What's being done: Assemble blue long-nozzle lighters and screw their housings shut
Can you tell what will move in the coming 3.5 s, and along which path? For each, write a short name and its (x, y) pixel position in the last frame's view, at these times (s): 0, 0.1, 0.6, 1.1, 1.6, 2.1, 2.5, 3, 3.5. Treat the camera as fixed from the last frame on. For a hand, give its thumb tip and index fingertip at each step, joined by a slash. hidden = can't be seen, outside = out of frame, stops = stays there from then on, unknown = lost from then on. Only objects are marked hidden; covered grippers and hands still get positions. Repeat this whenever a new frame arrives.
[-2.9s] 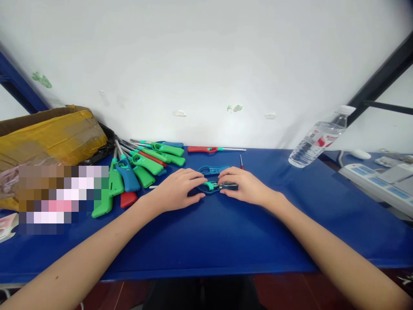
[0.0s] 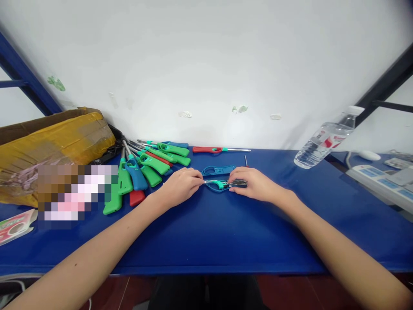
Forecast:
left hand: (201, 183)/(204, 185) (202, 184)/(205, 185) (205, 187)/(207, 185) (189, 185)/(193, 177) (189, 185)/(193, 183) (190, 185)/(194, 184) (191, 183)/(196, 184) (194, 183)/(197, 184) (194, 183)/(194, 182)
right hand: (232, 189)/(229, 186) (231, 188)/(229, 186) (234, 183)/(233, 187) (231, 186)/(222, 177) (219, 191)/(209, 180) (214, 196)/(203, 183) (214, 197)/(203, 185) (215, 195)/(202, 185) (217, 194)/(202, 185)

